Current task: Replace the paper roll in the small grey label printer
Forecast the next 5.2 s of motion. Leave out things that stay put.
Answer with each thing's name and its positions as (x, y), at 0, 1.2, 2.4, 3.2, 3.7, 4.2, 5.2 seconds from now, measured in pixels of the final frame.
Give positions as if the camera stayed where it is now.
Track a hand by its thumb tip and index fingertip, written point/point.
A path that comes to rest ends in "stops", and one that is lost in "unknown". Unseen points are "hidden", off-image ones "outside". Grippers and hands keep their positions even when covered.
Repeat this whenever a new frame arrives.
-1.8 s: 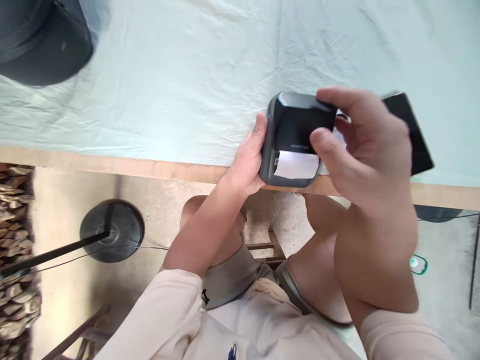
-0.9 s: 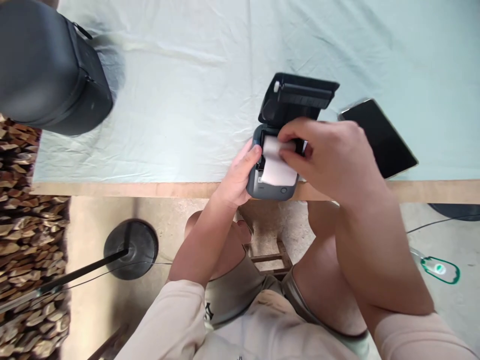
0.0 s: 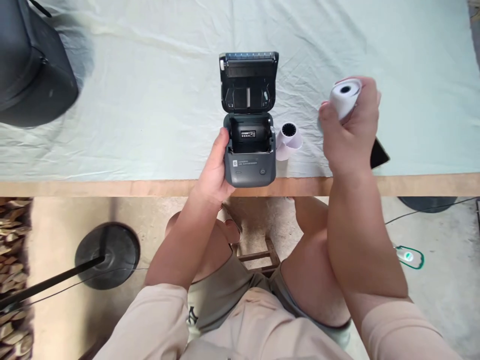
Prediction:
thick white paper roll with small core: (343, 100) (314, 123) stops
thin white paper roll with wide black core: (288, 140) (284, 136) (255, 147) (251, 177) (249, 176) (251, 173) (325, 110)
left hand: (223, 122)/(257, 129) (220, 124)/(249, 120) (232, 130)/(249, 131) (255, 160)/(244, 126) (231, 131)/(251, 131) (222, 126)/(254, 133) (215, 128)/(245, 133)
right hand: (325, 108)/(332, 93) (284, 143)/(284, 121) (266, 140)/(257, 123) (271, 133)/(272, 108) (259, 146)/(264, 114) (263, 163)/(271, 113) (325, 118)/(322, 80)

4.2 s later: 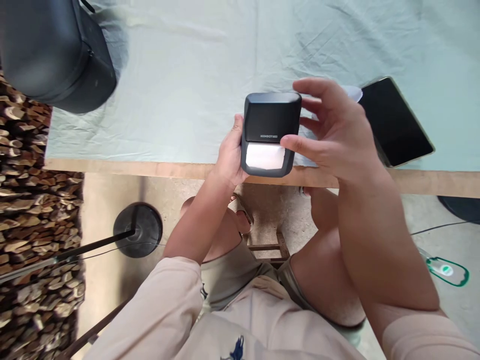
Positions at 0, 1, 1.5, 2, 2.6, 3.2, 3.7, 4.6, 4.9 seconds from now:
small grey label printer: (271, 134) (264, 129) (256, 124) (257, 125) (266, 129) (267, 135) (273, 136) (263, 130) (265, 132)
thick white paper roll with small core: (353, 94) (353, 94) (353, 94) (353, 94) (302, 115) (260, 131) (271, 148) (259, 152) (263, 156)
thin white paper roll with wide black core: (265, 156) (351, 73) (298, 127) stops
left hand: (239, 108)/(272, 116) (231, 110)/(262, 116) (220, 108)/(252, 105) (222, 108)/(258, 113) (237, 111)/(263, 109) (247, 115)/(262, 114) (275, 156)/(263, 107) (229, 110)/(264, 114) (230, 116)/(257, 111)
right hand: (278, 145)/(291, 90) (352, 92)/(353, 46) (289, 136)/(300, 116) (344, 113)/(360, 75) unknown

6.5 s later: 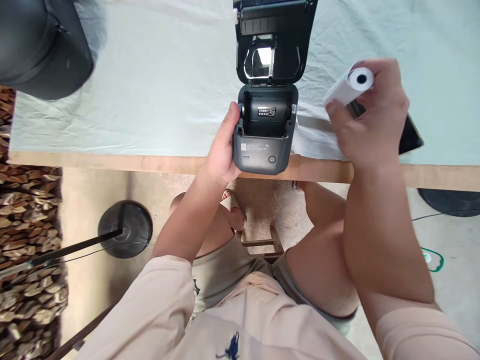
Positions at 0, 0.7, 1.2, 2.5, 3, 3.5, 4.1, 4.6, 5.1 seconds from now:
small grey label printer: (265, 125) (257, 120) (257, 119) (269, 125) (268, 126) (266, 125) (271, 122) (264, 129) (263, 119)
thick white paper roll with small core: (351, 87) (339, 100) stops
thin white paper roll with wide black core: hidden (292, 119) (326, 91) (344, 54) (283, 100) (266, 115) (271, 137) (264, 154) (265, 150)
left hand: (231, 97)/(261, 110) (225, 93)/(270, 97) (223, 94)/(262, 101) (244, 100)/(264, 98) (246, 101)/(266, 102) (241, 100)/(263, 102) (267, 145)/(253, 91) (254, 116)/(258, 100) (216, 107)/(248, 98)
right hand: (327, 113)/(342, 82) (296, 124)/(279, 106) (315, 106)/(326, 83) (351, 87)/outside (279, 107)/(279, 97) (273, 114)/(271, 123) (312, 88)/(339, 19) (267, 124)/(284, 83) (272, 110)/(275, 59)

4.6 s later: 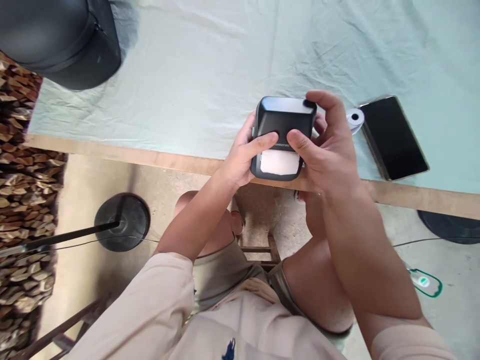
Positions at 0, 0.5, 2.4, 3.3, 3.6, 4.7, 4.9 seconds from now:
small grey label printer: (282, 138) (283, 129) (263, 126) (268, 124) (272, 128) (283, 129) (283, 128)
thick white paper roll with small core: (353, 120) (353, 120) hidden (352, 116) (429, 88) (278, 138) (280, 137)
thin white paper roll with wide black core: (280, 162) (280, 158) (326, 111) (329, 130) stops
left hand: (276, 125)/(278, 111) (239, 113)/(268, 108) (232, 111)/(279, 117) (237, 110)/(284, 107) (240, 110)/(286, 110) (263, 126)/(279, 125) (274, 139)/(280, 120)
right hand: (288, 134)/(305, 98) (296, 123)/(304, 77) (303, 123)/(313, 104) (339, 128)/(376, 93) (402, 107)/(433, 55) (280, 148)/(280, 147) (296, 140)/(301, 145)

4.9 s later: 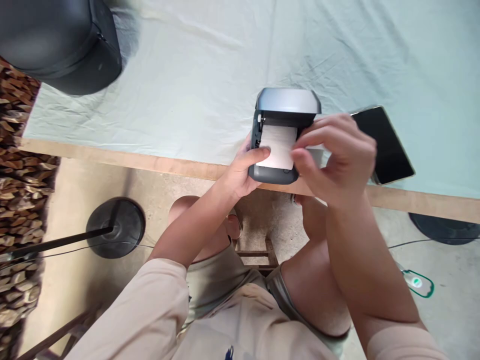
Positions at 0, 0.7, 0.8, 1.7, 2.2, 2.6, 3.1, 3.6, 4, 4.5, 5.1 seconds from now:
small grey label printer: (281, 137) (276, 149) (279, 148) (288, 149) (284, 152) (272, 141) (275, 140) (276, 141) (280, 144) (279, 149) (286, 148)
thick white paper roll with small core: (277, 146) (270, 169) (274, 168) (289, 153) (320, 141) (363, 148) (350, 145) (335, 142) stops
thin white paper roll with wide black core: (323, 139) (323, 139) (323, 139) (323, 139) (323, 139) (323, 139) (323, 139) (371, 108) (338, 112) (308, 134) (304, 125)
left hand: (272, 147)/(277, 129) (252, 136)/(273, 140) (247, 124)/(283, 132) (263, 132)/(283, 138) (269, 136)/(284, 140) (245, 123)/(278, 131) (249, 119)/(282, 129) (248, 122)/(281, 129) (255, 128)/(285, 137) (274, 135)/(283, 140) (272, 134)/(285, 139)
right hand: (293, 150)/(297, 154) (279, 151)/(295, 115) unknown

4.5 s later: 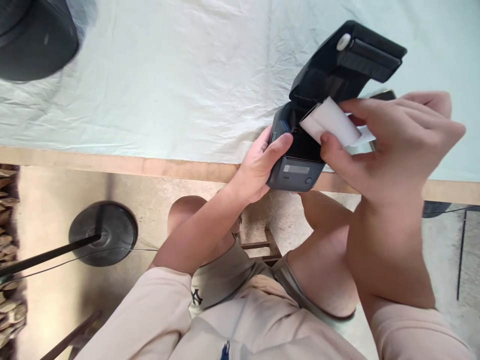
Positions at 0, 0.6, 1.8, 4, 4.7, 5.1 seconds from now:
small grey label printer: (297, 143) (303, 142) (302, 143) (295, 138) (310, 140) (307, 145)
thin white paper roll with wide black core: (329, 124) (327, 114) (311, 139) (290, 152) (303, 151) (309, 144)
left hand: (293, 127)/(299, 132) (289, 126)/(300, 130) (301, 141)/(298, 129) (278, 112)/(300, 132) (282, 109)/(312, 120) (284, 122)/(310, 131)
right hand: (324, 135)/(334, 115) (337, 125)/(340, 118) (320, 135)/(314, 137) unknown

